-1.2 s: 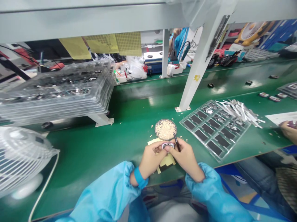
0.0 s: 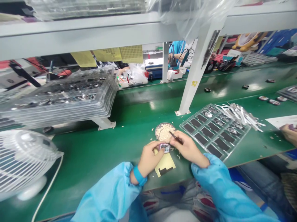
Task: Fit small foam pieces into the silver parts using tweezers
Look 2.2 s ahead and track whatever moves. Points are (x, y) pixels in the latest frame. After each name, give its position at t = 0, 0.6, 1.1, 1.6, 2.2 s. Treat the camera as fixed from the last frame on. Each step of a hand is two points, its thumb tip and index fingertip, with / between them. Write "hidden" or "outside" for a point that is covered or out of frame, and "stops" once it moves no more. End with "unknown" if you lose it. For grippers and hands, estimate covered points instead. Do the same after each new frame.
small silver and black part: (165, 148) (147, 117) (142, 115) (140, 115) (140, 115)
black tweezers: (176, 138) (183, 141) (185, 144) (179, 134) (171, 133)
left hand: (163, 149)/(167, 144) (146, 118)/(145, 114) (147, 122)/(146, 116) (160, 128)/(160, 121) (157, 127)/(157, 123)
right hand: (171, 140)/(172, 142) (179, 141)/(177, 140) (181, 142)/(179, 143) (177, 135)/(176, 133) (163, 146)/(173, 122)

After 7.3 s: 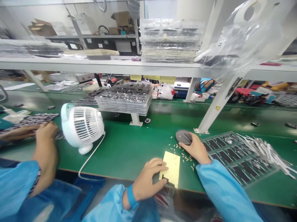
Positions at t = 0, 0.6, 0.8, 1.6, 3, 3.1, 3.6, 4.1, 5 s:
black tweezers: hidden hidden hidden (217, 184) (207, 210) (205, 208) (210, 213) (211, 213) (212, 215)
yellow foam backing sheet: (170, 168) (169, 168) (169, 158) (164, 136) (137, 127) (139, 127) (151, 131) (162, 140) (183, 162)
left hand: (166, 179)/(170, 168) (168, 159)/(171, 153) (173, 149)/(178, 148) (170, 135)/(170, 128) (141, 125)/(138, 124) (142, 125)/(139, 125) (155, 128)/(152, 128) (168, 137)/(163, 138) (193, 159)/(187, 158)
right hand: (181, 142)/(189, 133) (196, 150)/(197, 148) (199, 151)/(199, 149) (210, 179)/(210, 176) (199, 208)/(198, 202) (199, 207)/(198, 201) (203, 211)/(202, 205) (203, 210)/(202, 210) (208, 214)/(206, 216)

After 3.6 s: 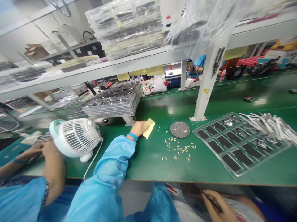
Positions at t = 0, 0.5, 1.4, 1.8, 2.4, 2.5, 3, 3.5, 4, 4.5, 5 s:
black tweezers: (211, 200) (212, 201) (213, 203) (215, 205) (216, 206) (214, 205) (207, 202) (225, 218) (222, 198) (199, 169) (201, 169)
yellow foam backing sheet: (148, 128) (161, 135) (186, 154) (183, 141) (188, 149) (178, 146) (158, 155) (180, 156) (192, 158) stops
left hand: (149, 126)/(147, 126) (161, 132)/(158, 134) (188, 151)/(182, 151) (186, 139)/(180, 140) (189, 146)/(182, 146) (180, 143)/(173, 144) (159, 150)/(152, 153) (179, 151)/(173, 153) (192, 152)/(187, 154) (194, 154)/(188, 155) (195, 154)/(188, 156)
right hand: (204, 200)/(203, 193) (203, 199)/(204, 198) (208, 203)/(207, 204) (209, 203)/(207, 205) (210, 203)/(208, 205) (209, 203)/(207, 204) (202, 201)/(200, 201) (214, 211)/(213, 214) (218, 198)/(213, 189) (203, 173)/(199, 159) (202, 170)/(200, 158)

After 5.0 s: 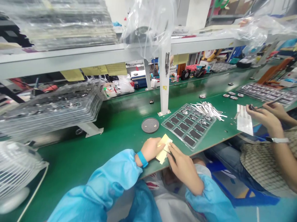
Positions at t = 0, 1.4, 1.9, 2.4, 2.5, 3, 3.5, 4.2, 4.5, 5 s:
black tweezers: (169, 154) (169, 159) (169, 162) (170, 163) (170, 165) (169, 160) (169, 164) (165, 167) (167, 165) (169, 167)
right hand: (170, 154)/(168, 145) (169, 161)/(170, 160) (168, 165)/(169, 164) (168, 166)/(170, 166) (169, 168)/(170, 168) (167, 165)/(168, 165) (167, 168)/(168, 170) (163, 171)/(165, 171) (165, 170)/(166, 170) (167, 171)/(168, 171)

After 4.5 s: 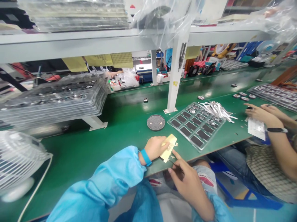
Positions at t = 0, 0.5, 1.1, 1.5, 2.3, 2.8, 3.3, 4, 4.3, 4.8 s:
black tweezers: (174, 165) (176, 167) (172, 165) (175, 155) (178, 159) (171, 174) (172, 173) (173, 166) (169, 167) (186, 164)
left hand: (169, 143)/(164, 146) (168, 142)/(163, 145) (167, 142)/(162, 145) (167, 142)/(162, 145) (167, 141)/(163, 144) (167, 141)/(163, 144) (167, 141)/(163, 144) (168, 142)/(163, 144) (168, 142)/(163, 145) (169, 140)/(168, 141)
right hand: (172, 170)/(173, 170) (174, 171)/(175, 171) (169, 169)/(170, 170) (173, 159)/(177, 161) (175, 162)/(178, 163) (169, 176)/(168, 171) (169, 174)/(168, 168) (169, 170)/(170, 162) (165, 169)/(166, 160) (179, 163)/(179, 157)

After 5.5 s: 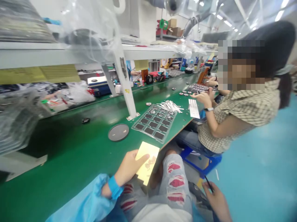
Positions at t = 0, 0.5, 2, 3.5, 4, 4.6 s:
black tweezers: (209, 184) (230, 219) hidden hidden (152, 140) (144, 139)
yellow foam backing sheet: (147, 162) (192, 189) (184, 208) (107, 167) stops
gray plastic scrap bag: (200, 199) (206, 212) hidden hidden hidden hidden
small silver and black part: (85, 120) (85, 120) (85, 120) (85, 120) (85, 120) (69, 125)
left hand: (151, 155)/(148, 160) (197, 183)/(191, 184) (186, 198)/(183, 202) (105, 164)/(110, 152) (95, 144)/(96, 137) (77, 124)/(73, 124)
right hand: (203, 183)/(203, 183) (227, 220)/outside unknown

